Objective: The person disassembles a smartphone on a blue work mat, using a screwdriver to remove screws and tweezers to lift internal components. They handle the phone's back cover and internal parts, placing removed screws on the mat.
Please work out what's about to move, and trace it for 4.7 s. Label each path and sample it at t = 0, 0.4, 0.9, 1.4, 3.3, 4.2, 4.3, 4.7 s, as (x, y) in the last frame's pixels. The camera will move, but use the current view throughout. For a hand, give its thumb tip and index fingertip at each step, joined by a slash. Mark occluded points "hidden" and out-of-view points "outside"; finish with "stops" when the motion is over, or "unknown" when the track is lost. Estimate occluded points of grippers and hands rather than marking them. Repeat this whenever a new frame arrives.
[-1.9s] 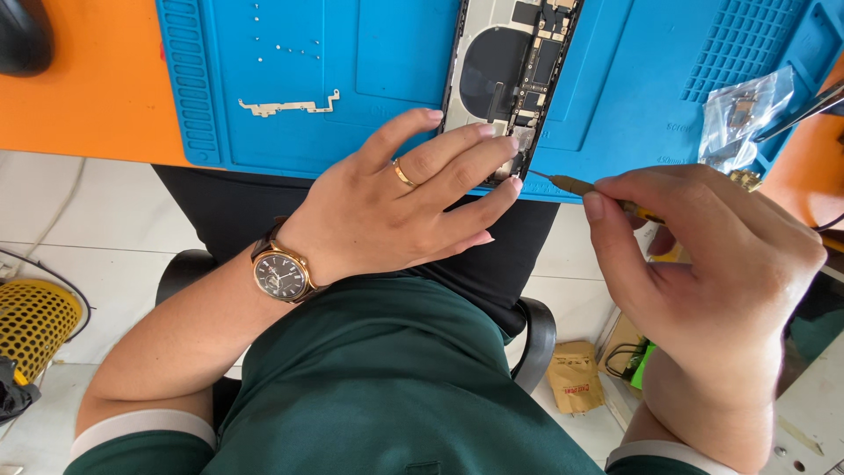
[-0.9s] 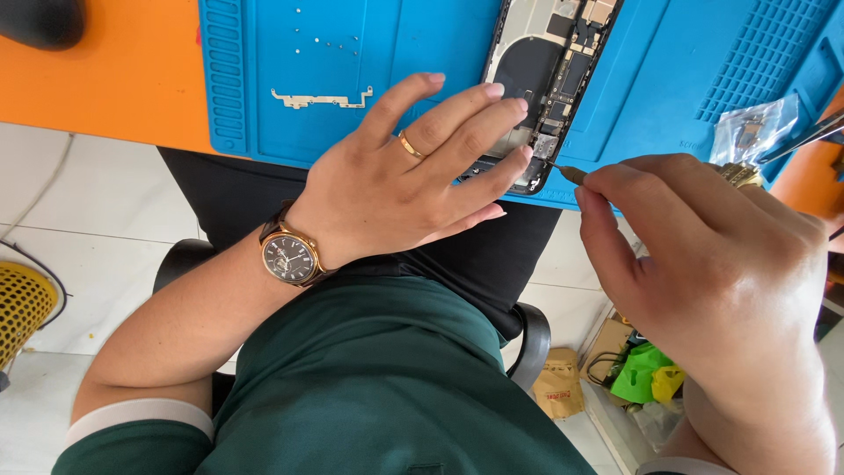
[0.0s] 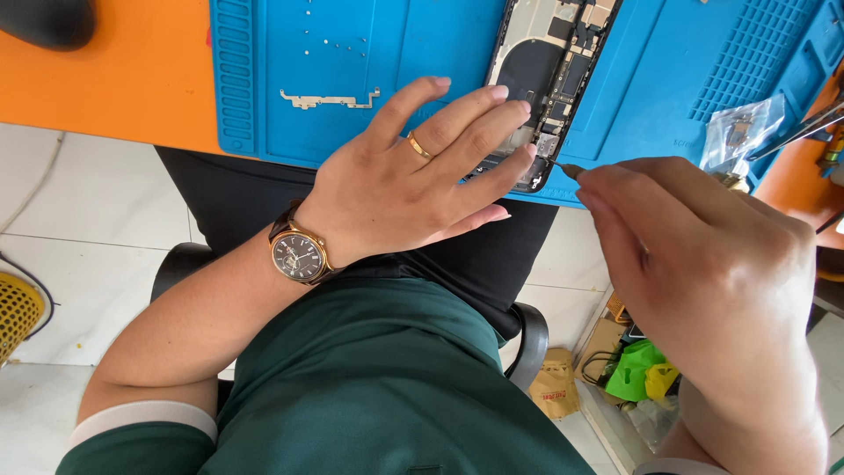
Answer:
olive and yellow precision screwdriver: (640, 198) (643, 207) (713, 223) (700, 242) (556, 65) (685, 88) (713, 118) (678, 181)
left hand: (512, 198)/(526, 155) (516, 194)/(522, 154) (595, 142)/(584, 126) (605, 154)/(633, 110) outside (388, 6)/outside (383, 11)/outside (363, 16)/(384, 7)
right hand: (587, 191)/(591, 188) (607, 196)/(608, 197) (694, 208)/(709, 212) (682, 225)/(695, 232) (529, 58)/(543, 30) (666, 63)/(689, 60) (685, 88)/(722, 93) (668, 176)/(651, 163)

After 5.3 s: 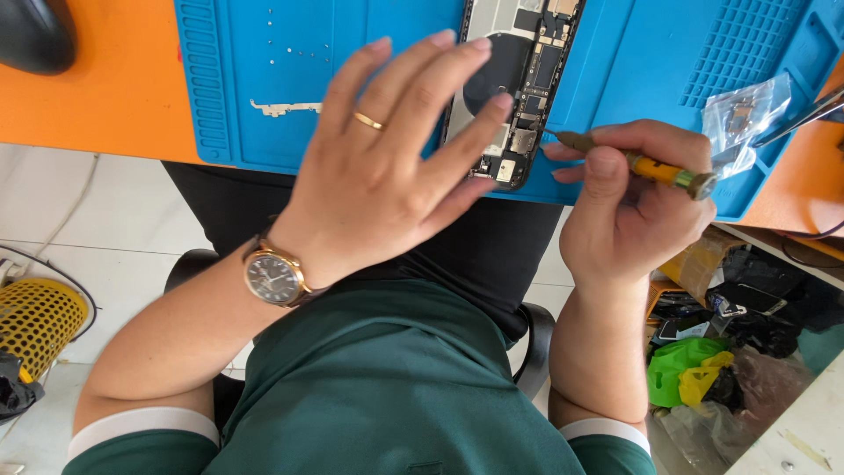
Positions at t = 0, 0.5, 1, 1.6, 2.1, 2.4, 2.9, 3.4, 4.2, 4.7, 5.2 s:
olive and yellow precision screwdriver: (630, 160) (589, 145) (571, 145) (578, 120) (586, 138) (583, 120) (603, 141) (641, 154) (584, 152) (607, 148) (593, 164)
left hand: (499, 166)/(506, 104) (532, 179)/(520, 76) (533, 172)/(512, 73) (526, 176)/(510, 74) (525, 173)/(510, 76) (526, 171)/(509, 75) (523, 164)/(520, 114) (514, 164)/(520, 127) (518, 168)/(500, 108) (522, 172)/(492, 110) (512, 158)/(485, 120)
right hand: (618, 153)/(608, 144) (544, 133)/(544, 134) (537, 133)/(540, 136) (538, 139)/(543, 133) (541, 133)/(541, 131) (536, 134)/(549, 123) (575, 144)/(561, 143) (639, 154)/(645, 141) (559, 156)/(590, 142) (527, 147)/(570, 130) (532, 160)/(538, 144)

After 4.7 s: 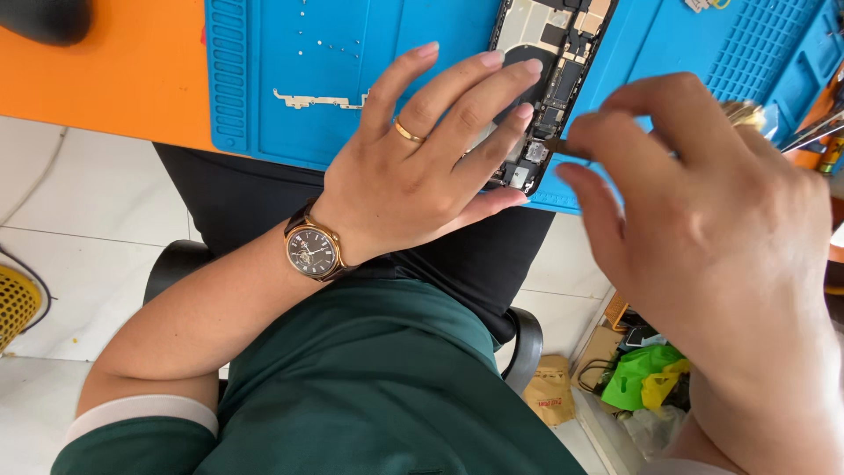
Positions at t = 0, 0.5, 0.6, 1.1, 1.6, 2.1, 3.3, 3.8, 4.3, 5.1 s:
olive and yellow precision screwdriver: (630, 164) (617, 178) (615, 184) (639, 177) (639, 177) (638, 172) (615, 211) (702, 191) (702, 187) (685, 190)
left hand: (539, 181)/(520, 119) (532, 167)/(513, 128) (529, 158)/(512, 137) (517, 143)/(504, 158) (513, 138)/(505, 154) (512, 135)/(503, 151) (520, 152)/(514, 162) outside unknown
right hand: (554, 157)/(595, 144) (560, 170)/(566, 155) (567, 172)/(567, 175) (595, 157)/(607, 178) (594, 157)/(607, 177) (585, 152)/(617, 171) (581, 191)/(575, 204) (674, 184)/(690, 180) (672, 182)/(688, 181) (661, 182)/(666, 184)

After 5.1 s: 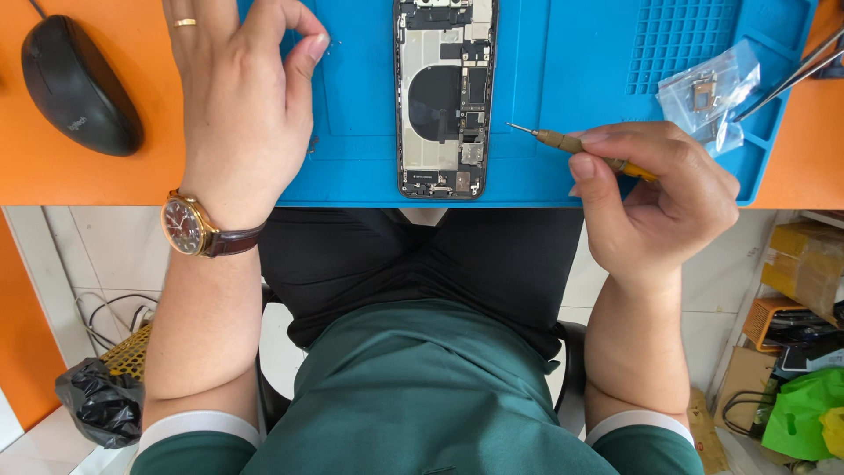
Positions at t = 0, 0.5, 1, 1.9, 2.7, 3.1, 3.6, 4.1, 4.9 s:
opened smartphone chassis: (444, 98) (444, 98) (444, 98) (453, 127) (477, 177) (481, 166) (466, 167) (462, 166) (452, 141)
olive and yellow precision screwdriver: (600, 156) outside outside outside stops
metal tweezers: (799, 74) (799, 74) (799, 74) (774, 260) (694, 317) (689, 315) (744, 304) (586, 264) (596, 226)
left hand: (306, 35)/(302, 41) (376, 181)/(373, 96) (346, 164)/(369, 79) (471, 209)/(438, 84) (483, 264)/(455, 119) (483, 252)/(438, 104) (462, 255)/(415, 120) (460, 254)/(401, 125) (457, 223)/(391, 108)
right hand: (582, 153)/(594, 154) outside (837, 44)/outside (807, 281)/(747, 238) (645, 314)/(645, 296) (630, 318)/(647, 295) (706, 301)/(653, 293) (507, 245)/(510, 252) (520, 210)/(516, 207)

